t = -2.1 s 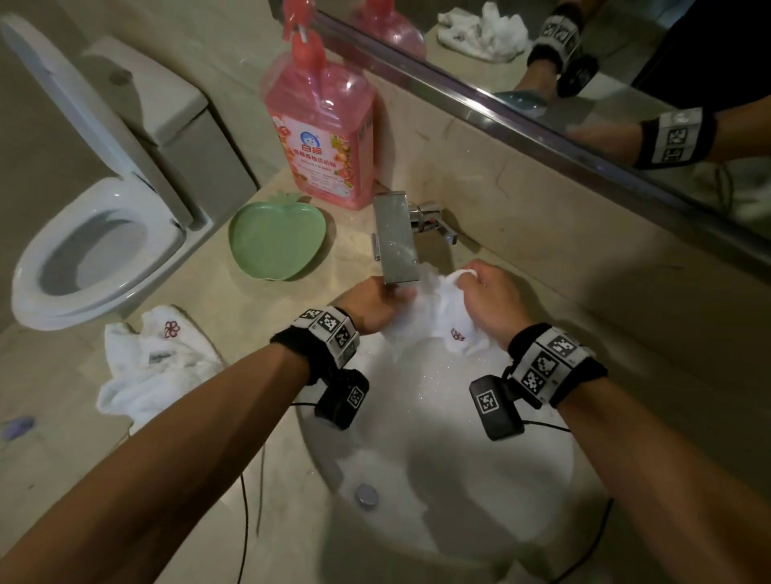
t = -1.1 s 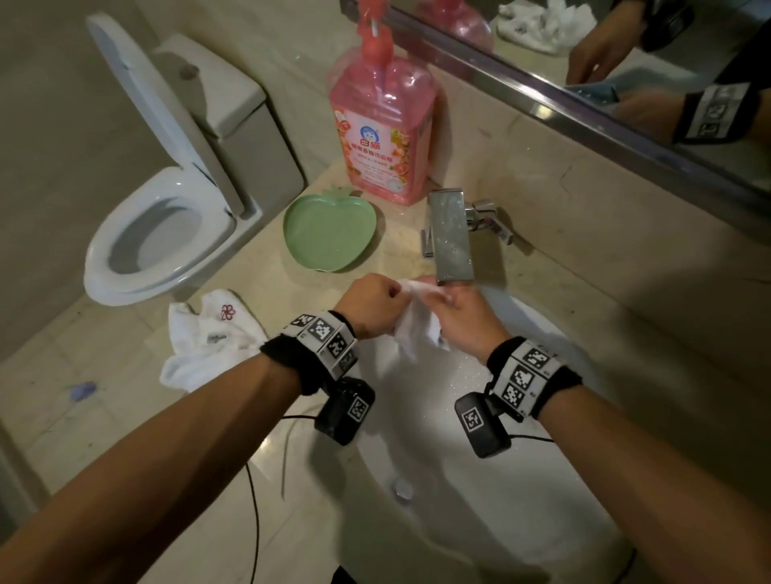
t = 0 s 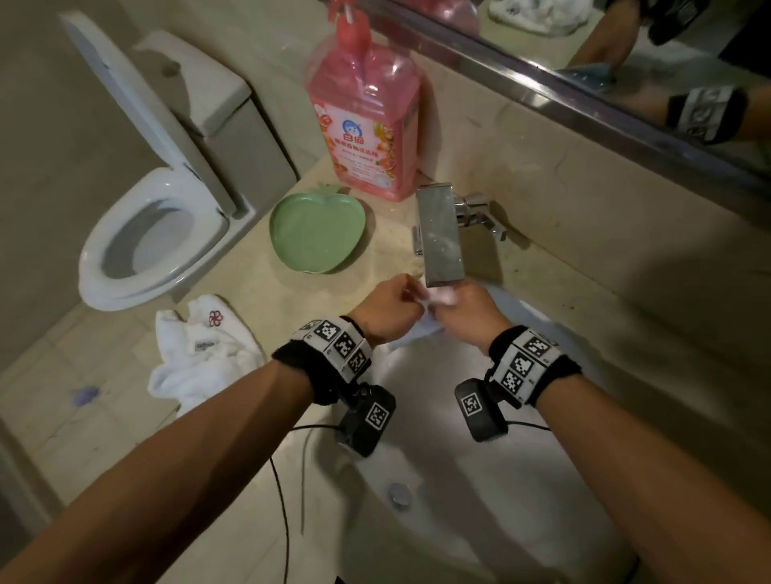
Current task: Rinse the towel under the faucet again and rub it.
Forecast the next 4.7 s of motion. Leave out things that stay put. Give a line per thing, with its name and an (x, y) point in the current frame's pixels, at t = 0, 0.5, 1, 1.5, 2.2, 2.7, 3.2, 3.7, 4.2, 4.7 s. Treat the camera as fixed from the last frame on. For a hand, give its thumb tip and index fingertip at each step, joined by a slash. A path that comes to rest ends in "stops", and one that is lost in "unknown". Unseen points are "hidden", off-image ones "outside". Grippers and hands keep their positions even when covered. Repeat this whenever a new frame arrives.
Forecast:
white towel with red flower: (431, 301) (454, 308) (441, 306) (448, 306) (420, 306) (449, 315) (418, 305) (402, 308) (443, 306) (460, 301)
left hand: (416, 311)/(423, 297) (440, 323)/(448, 292) (434, 290)/(428, 291) (448, 305)/(446, 296) (400, 292)/(394, 299) (450, 305)/(454, 290) (394, 276)/(389, 285) (378, 312)/(374, 280) (432, 341)/(425, 284) (447, 304)/(441, 286)
right hand: (429, 305)/(422, 292) (475, 324)/(467, 302) (427, 327)/(435, 305) (452, 320)/(454, 306) (426, 311)/(430, 280) (458, 293)/(459, 274) (451, 294)/(449, 297) (434, 288)/(426, 287) (460, 309)/(446, 278) (475, 313)/(474, 298)

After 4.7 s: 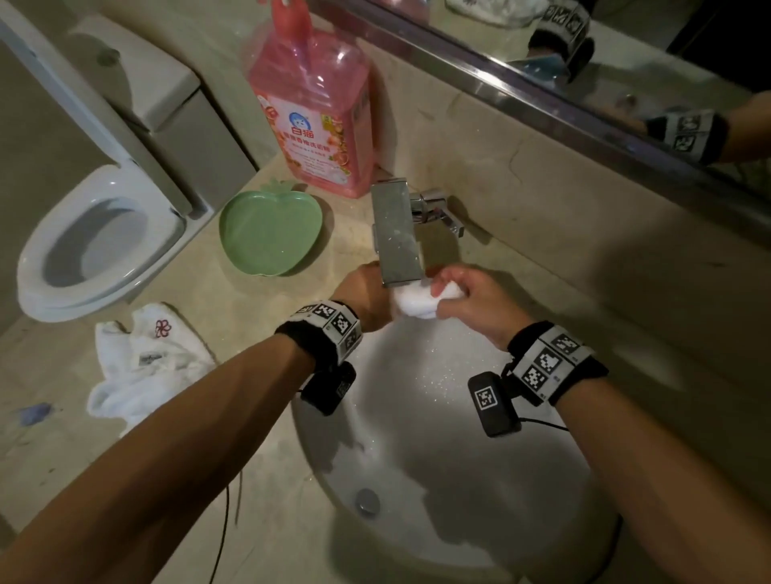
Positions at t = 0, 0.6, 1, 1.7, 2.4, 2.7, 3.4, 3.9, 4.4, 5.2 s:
white towel with red flower: (422, 300) (370, 309) (429, 287) (383, 364) (413, 397) (412, 395) (420, 375) (411, 399) (429, 370) (414, 399)
left hand: (410, 303)/(403, 285) (380, 336)/(369, 297) (430, 316)/(424, 280) (344, 352)/(369, 323) (391, 403)/(388, 390) (388, 421)/(387, 409) (377, 356)/(398, 330) (391, 417)/(389, 406) (395, 393)/(407, 339) (386, 411)/(399, 393)
right hand: (437, 312)/(434, 296) (391, 298)/(376, 281) (444, 291)/(463, 235) (379, 394)/(391, 359) (423, 404)/(429, 394) (415, 410)/(417, 374) (386, 429)/(412, 404) (424, 413)/(430, 394) (415, 396)/(424, 354) (427, 417)/(426, 414)

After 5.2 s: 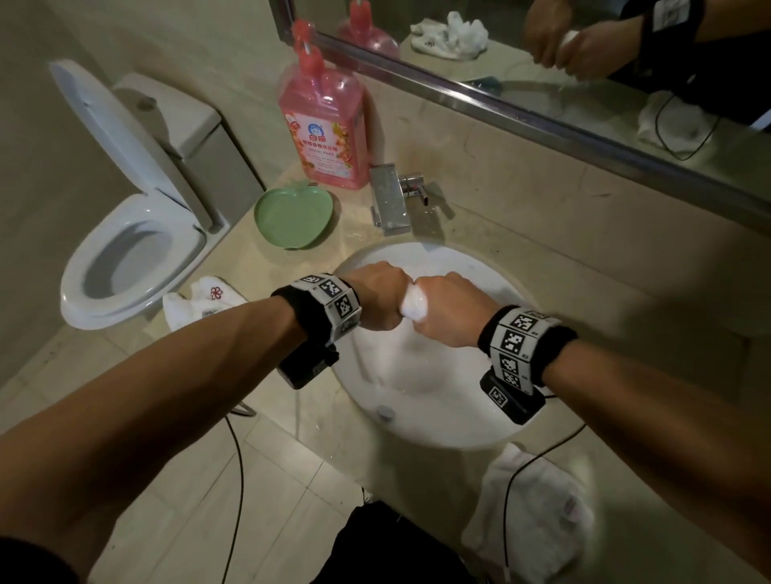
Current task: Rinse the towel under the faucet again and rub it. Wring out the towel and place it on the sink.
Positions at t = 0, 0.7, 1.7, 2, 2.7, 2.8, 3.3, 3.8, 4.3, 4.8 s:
white towel with red flower: (413, 302) (411, 303) (387, 285) (396, 315) (410, 338) (412, 340) (414, 350) (483, 425) (517, 501) (532, 503)
left hand: (395, 312)/(403, 305) (401, 321)/(404, 299) (375, 278)/(387, 263) (360, 325)/(388, 318) (406, 381)/(403, 350) (397, 370)/(399, 350) (385, 347)/(363, 341) (457, 431)/(476, 412) (496, 521)/(501, 488) (260, 339)/(268, 319)
right hand: (423, 311)/(423, 309) (413, 310)/(417, 283) (384, 291)/(394, 276) (391, 329)/(409, 319) (405, 360)/(422, 350) (411, 353)/(430, 344) (437, 359)/(454, 339) (523, 462)/(540, 431) (550, 545)/(588, 528) (322, 368)/(331, 361)

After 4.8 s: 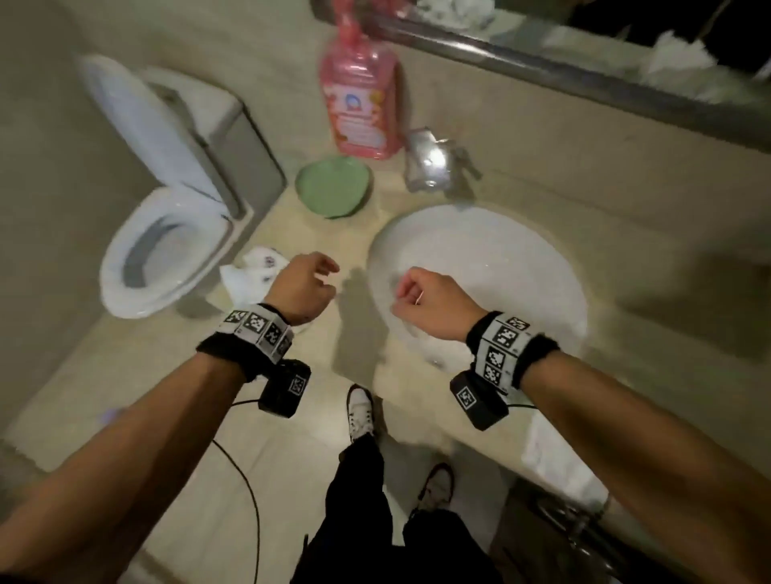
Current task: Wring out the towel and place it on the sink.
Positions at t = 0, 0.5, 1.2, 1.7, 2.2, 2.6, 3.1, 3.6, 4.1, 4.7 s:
white towel with red flower: (254, 277) (289, 304) (334, 261) (353, 238) (350, 240) (362, 227) (403, 219) (438, 159) (426, 168) (407, 158)
left hand: (327, 289)/(330, 272) (261, 282)/(260, 280) (302, 202)/(320, 211) (325, 201)/(328, 216) (321, 188)/(324, 225) (328, 185)/(334, 197) (399, 128)/(402, 115) outside/(423, 36) outside (353, 65)/(342, 84)
right hand: (389, 307)/(397, 300) (285, 299)/(289, 275) (292, 217)/(301, 193) (333, 184)/(336, 172) (330, 187)/(332, 179) (356, 199)/(359, 184) (434, 179)/(453, 169) (503, 51)/(501, 81) outside/(420, 24) (433, 99)/(459, 88)

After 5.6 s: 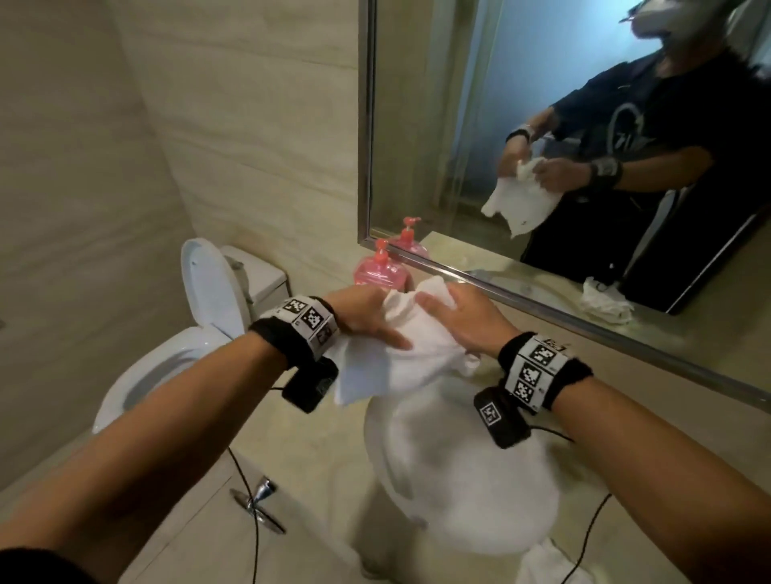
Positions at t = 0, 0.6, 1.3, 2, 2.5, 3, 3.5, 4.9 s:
white towel with red flower: (404, 343) (415, 329) (407, 379) (411, 319) (415, 317) (420, 344) (400, 369) (407, 340)
left hand: (413, 340)/(396, 323) (413, 271)/(426, 295) (355, 362)/(354, 353) (405, 294)/(412, 310) (415, 299)/(423, 308) (388, 363)/(384, 321) (388, 329)/(382, 328) (409, 273)/(411, 316)
right hand: (414, 300)/(424, 308) (409, 285)/(402, 301) (428, 382)/(435, 364) (400, 310)/(402, 321) (417, 301)/(412, 314) (415, 378)/(438, 330) (442, 322)/(441, 333) (424, 298)/(421, 309)

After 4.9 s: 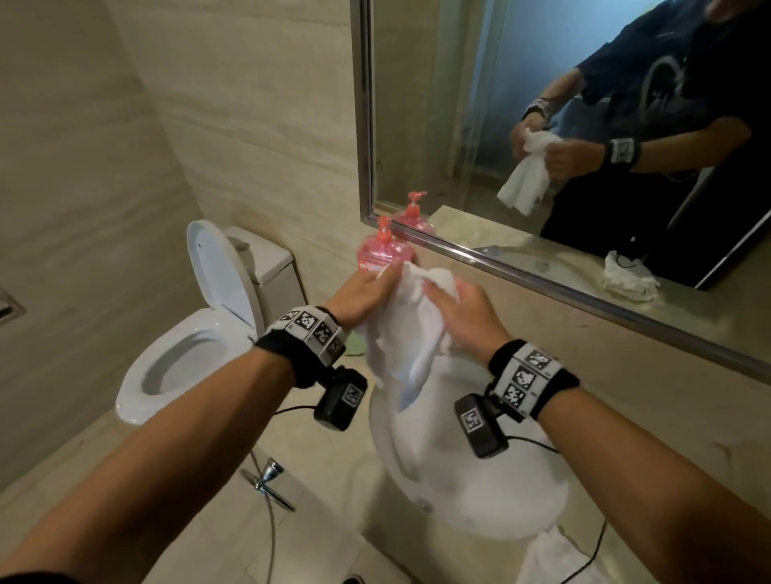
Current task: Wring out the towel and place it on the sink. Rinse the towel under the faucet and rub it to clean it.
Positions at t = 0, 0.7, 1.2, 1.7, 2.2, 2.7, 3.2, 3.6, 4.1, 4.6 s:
white towel with red flower: (405, 328) (405, 335) (411, 319) (411, 321) (399, 332) (423, 287) (418, 352) (442, 387) (440, 361) (441, 368)
left hand: (405, 256)/(409, 302) (381, 331)/(378, 306) (401, 263)/(407, 299) (433, 284)/(427, 301) (368, 313)/(372, 309) (418, 275)/(432, 294) (397, 375)/(400, 360) (429, 360)/(418, 374) (432, 357)/(430, 363) (428, 351)/(432, 358)
right hand: (422, 282)/(420, 294) (407, 322)/(430, 312) (420, 280)/(418, 284) (426, 257)/(417, 276) (435, 343)/(441, 344) (426, 270)/(421, 284) (438, 375)/(437, 355) (463, 365)/(461, 360) (451, 331)/(438, 314) (450, 362)/(452, 364)

